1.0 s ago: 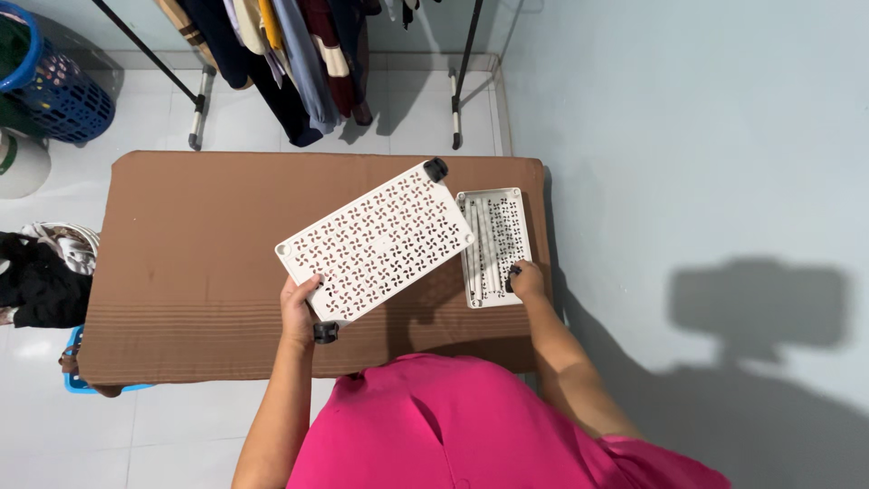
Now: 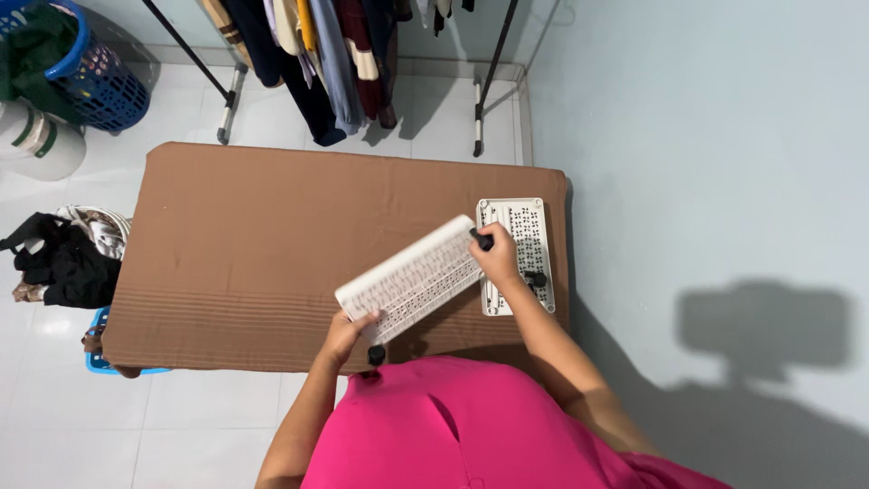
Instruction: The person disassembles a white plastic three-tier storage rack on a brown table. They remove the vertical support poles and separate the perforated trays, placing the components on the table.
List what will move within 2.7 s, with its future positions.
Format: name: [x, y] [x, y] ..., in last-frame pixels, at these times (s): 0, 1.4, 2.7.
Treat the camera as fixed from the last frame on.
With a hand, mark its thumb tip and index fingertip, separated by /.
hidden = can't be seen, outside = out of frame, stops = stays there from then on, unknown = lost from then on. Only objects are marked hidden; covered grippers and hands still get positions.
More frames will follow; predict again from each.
white perforated tray: [413, 280] [397, 214] [431, 210]
black caster wheel: [483, 242] [518, 288] hidden
black caster wheel: [376, 355] [416, 279] [516, 251]
left hand: [376, 313]/[376, 305] [383, 232]/[377, 223] [389, 247]/[388, 234]
right hand: [472, 239]/[481, 232] [402, 294]/[411, 269] [532, 241]/[512, 239]

